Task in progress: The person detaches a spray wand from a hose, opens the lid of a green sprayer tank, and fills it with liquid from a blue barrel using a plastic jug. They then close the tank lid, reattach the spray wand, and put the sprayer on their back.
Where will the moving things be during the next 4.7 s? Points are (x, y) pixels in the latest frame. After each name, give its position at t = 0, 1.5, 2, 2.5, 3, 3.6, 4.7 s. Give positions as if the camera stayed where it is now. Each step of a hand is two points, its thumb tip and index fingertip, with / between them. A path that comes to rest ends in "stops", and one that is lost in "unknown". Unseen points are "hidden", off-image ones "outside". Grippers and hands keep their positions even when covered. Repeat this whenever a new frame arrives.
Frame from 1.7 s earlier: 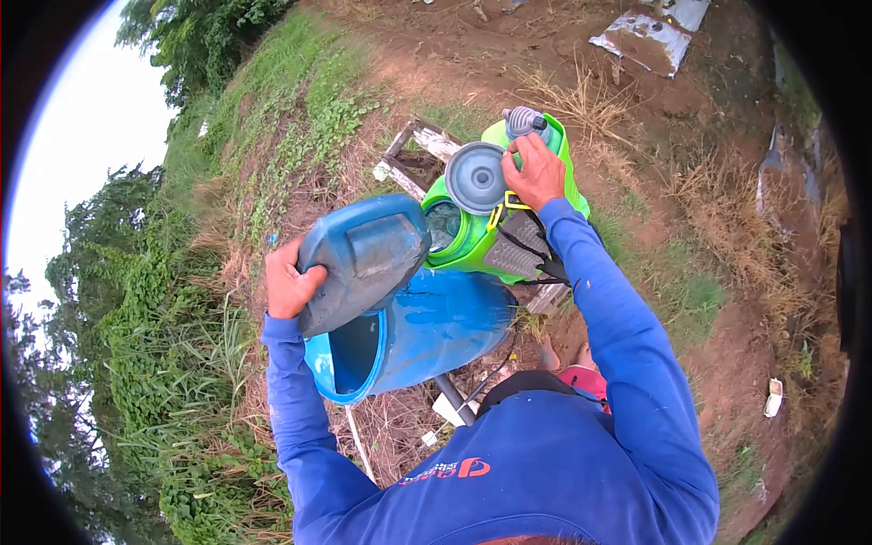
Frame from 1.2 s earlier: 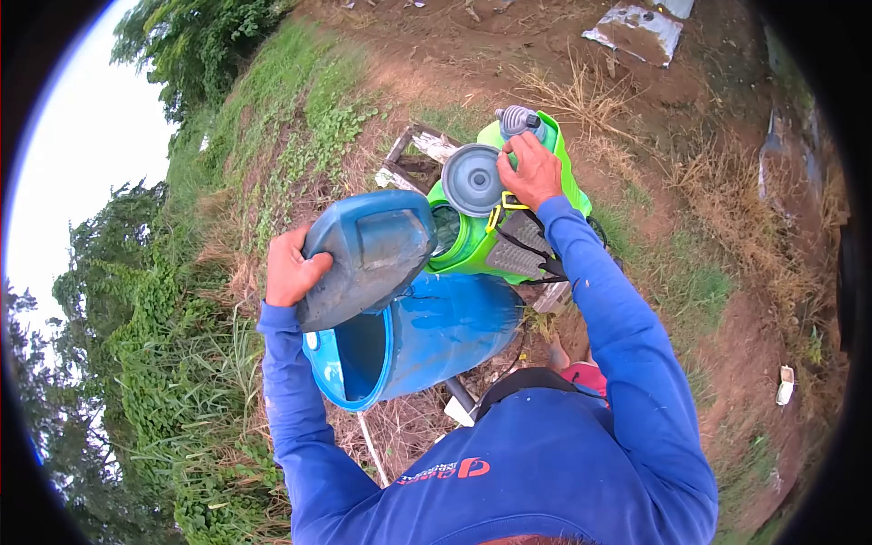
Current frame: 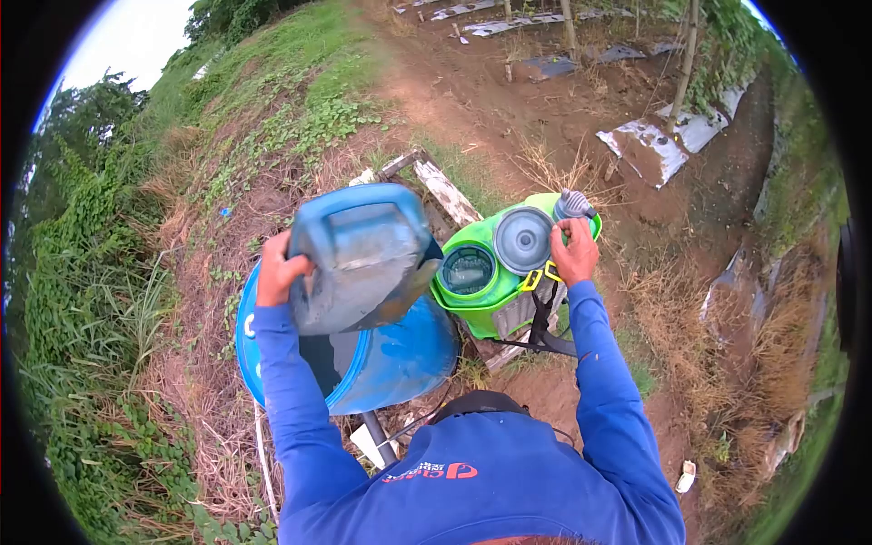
blue cut-open plastic jug: (362, 262) (347, 318) (299, 309) (307, 300) (378, 303) (398, 300) (421, 289)
left hand: (305, 262)/(311, 250) (339, 326)/(326, 323) (285, 333)/(286, 330) (260, 333)/(264, 326) (329, 319)/(325, 304) (352, 309)/(347, 288) (377, 284)/(371, 265)

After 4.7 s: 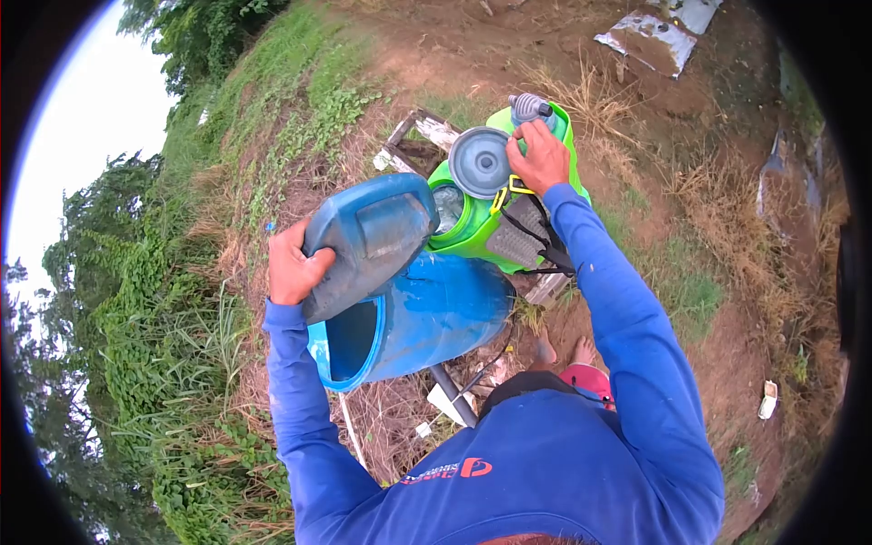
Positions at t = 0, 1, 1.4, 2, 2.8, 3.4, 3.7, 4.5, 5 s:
blue cut-open plastic jug: (369, 243) (368, 213) (361, 207) (294, 278) (359, 292) (345, 285) (308, 282) (337, 263) (360, 250)
left hand: (324, 251)/(320, 237) (345, 191)/(341, 189) (371, 157)/(360, 163) (260, 308)/(265, 302) (363, 283)/(359, 285) (337, 295)/(339, 294) (296, 305)/(300, 301) (298, 282)/(296, 261) (318, 261)/(314, 243)

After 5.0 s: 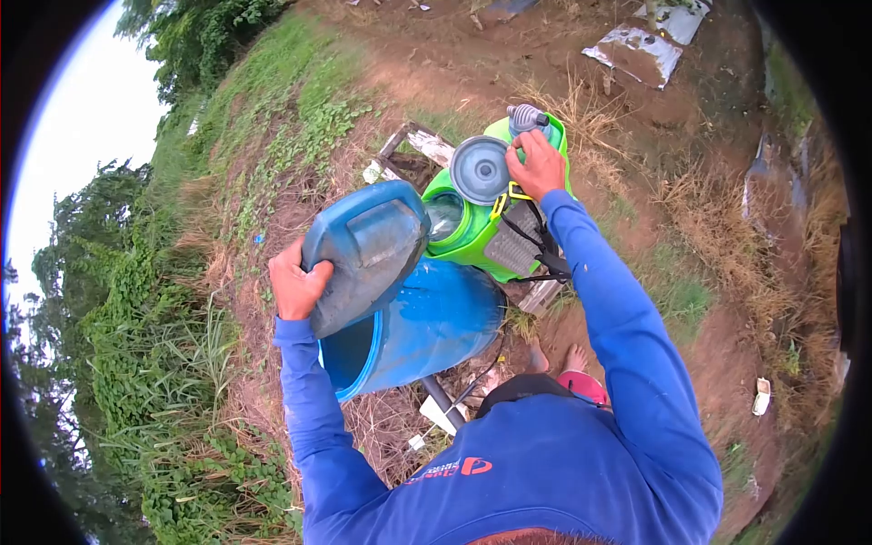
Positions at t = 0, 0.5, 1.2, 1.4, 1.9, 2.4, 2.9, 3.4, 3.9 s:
blue cut-open plastic jug: (365, 253) (371, 249) (374, 239) (377, 235) (382, 222) (380, 208) (294, 261) (358, 322) (367, 293)
left hand: (323, 264)/(318, 246) (331, 256)/(326, 234) (339, 238)/(334, 223) (334, 230)/(337, 216) (350, 202)/(342, 200) (371, 175)/(357, 182) (257, 285)/(261, 283) (348, 318)/(340, 319) (375, 293)/(365, 294)
right hand: (511, 150)/(519, 148) (511, 150)/(519, 148) (658, 343)/(553, 339) (698, 524)/(554, 544) (702, 526)/outside outside/(515, 537) (623, 345)/(621, 357) (622, 331)/(621, 341) (621, 364)/(619, 371)

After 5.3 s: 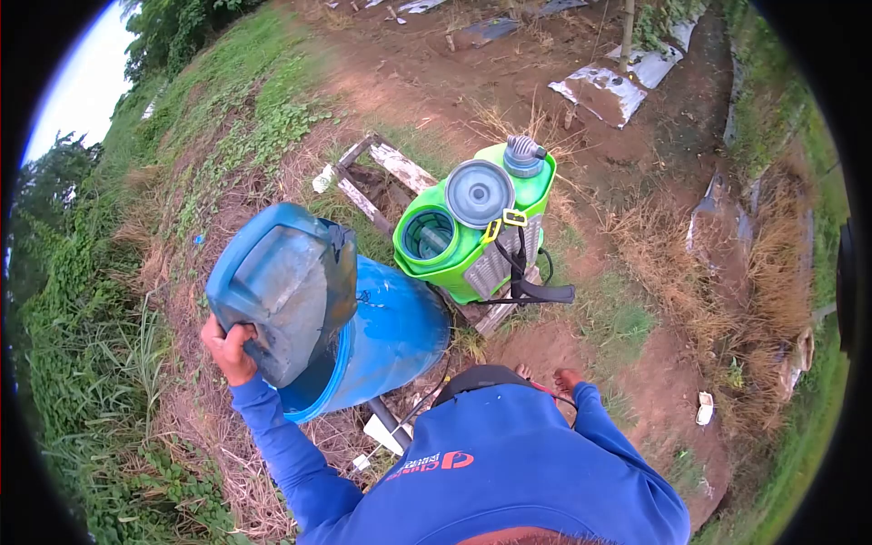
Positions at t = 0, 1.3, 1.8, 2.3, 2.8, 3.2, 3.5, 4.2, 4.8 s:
blue cut-open plastic jug: (283, 289) (353, 278) (359, 274) (363, 270) (370, 260) (376, 252) (377, 247) (382, 222) (343, 238)
left hand: (240, 326)/(244, 322) (313, 297)/(304, 281) (319, 291)/(308, 277) (320, 282)/(313, 263) (327, 265)/(322, 246) (335, 252)/(328, 235) (338, 241)/(329, 228) (366, 202)/(350, 199) (315, 225)/(311, 216)

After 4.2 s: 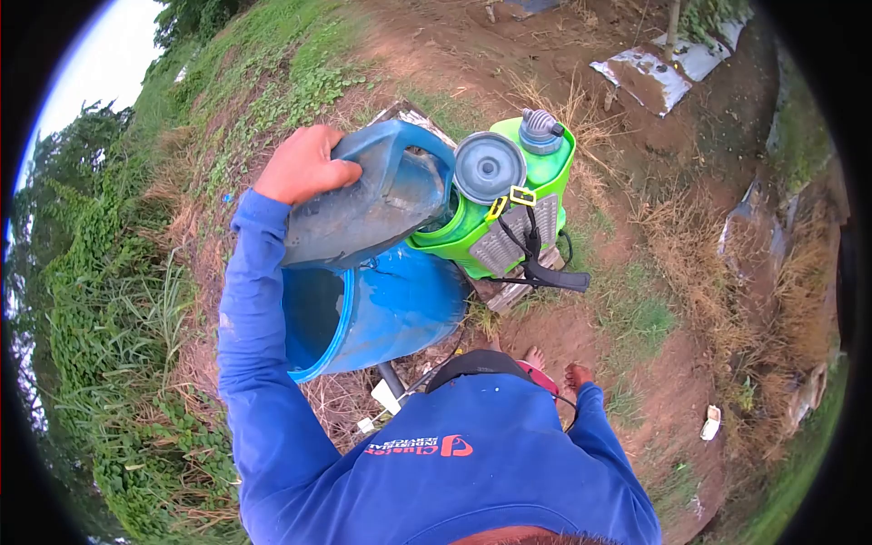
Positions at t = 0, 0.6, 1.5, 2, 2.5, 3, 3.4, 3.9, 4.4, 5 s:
blue cut-open plastic jug: (371, 193) (334, 208) (318, 311) (333, 279) (287, 276) (269, 249) (321, 233) (342, 230) (353, 229) (358, 226)
left hand: (352, 174)/(341, 169) (306, 195)/(306, 186) (331, 300)/(324, 298) (339, 279)/(329, 278) (273, 296)/(276, 292) (227, 280)/(231, 274) (273, 255)/(276, 237) (293, 245)/(291, 223) (304, 239)/(301, 220) (312, 225)/(311, 204)
right hand: (566, 366)/(567, 370) (570, 363)/(572, 366) (575, 338)/(574, 344) (571, 352)/(570, 357) (560, 334)/(562, 339) (558, 347)/(559, 350) (567, 365)/(567, 371) (570, 369)/(569, 374) stops

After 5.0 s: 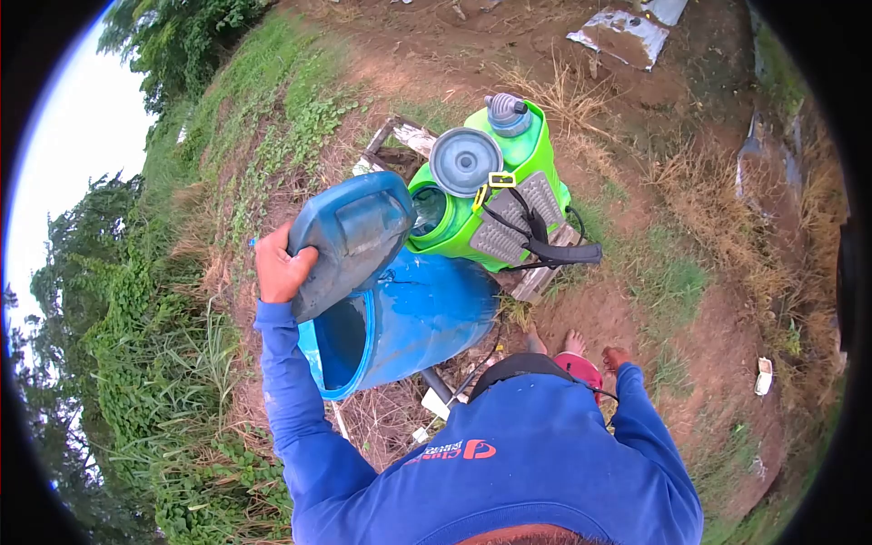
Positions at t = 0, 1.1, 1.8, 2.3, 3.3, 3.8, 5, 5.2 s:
blue cut-open plastic jug: (350, 243) (352, 215) (304, 251) (334, 320) (309, 296) (283, 271) (350, 239) (352, 237)
left hand: (309, 250)/(306, 232) (332, 206)/(328, 192) (264, 277)/(270, 269) (323, 322)/(318, 322) (288, 317)/(289, 314) (246, 300)/(250, 294) (310, 236)/(306, 221) (312, 234)/(309, 220)
right hand: (603, 350)/(603, 356) (603, 349)/(603, 354) (599, 340)/(602, 344) (591, 312)/(594, 317) (578, 318)/(580, 323) (589, 332)/(591, 337) (601, 357)/(601, 362) (602, 359)/(602, 364)

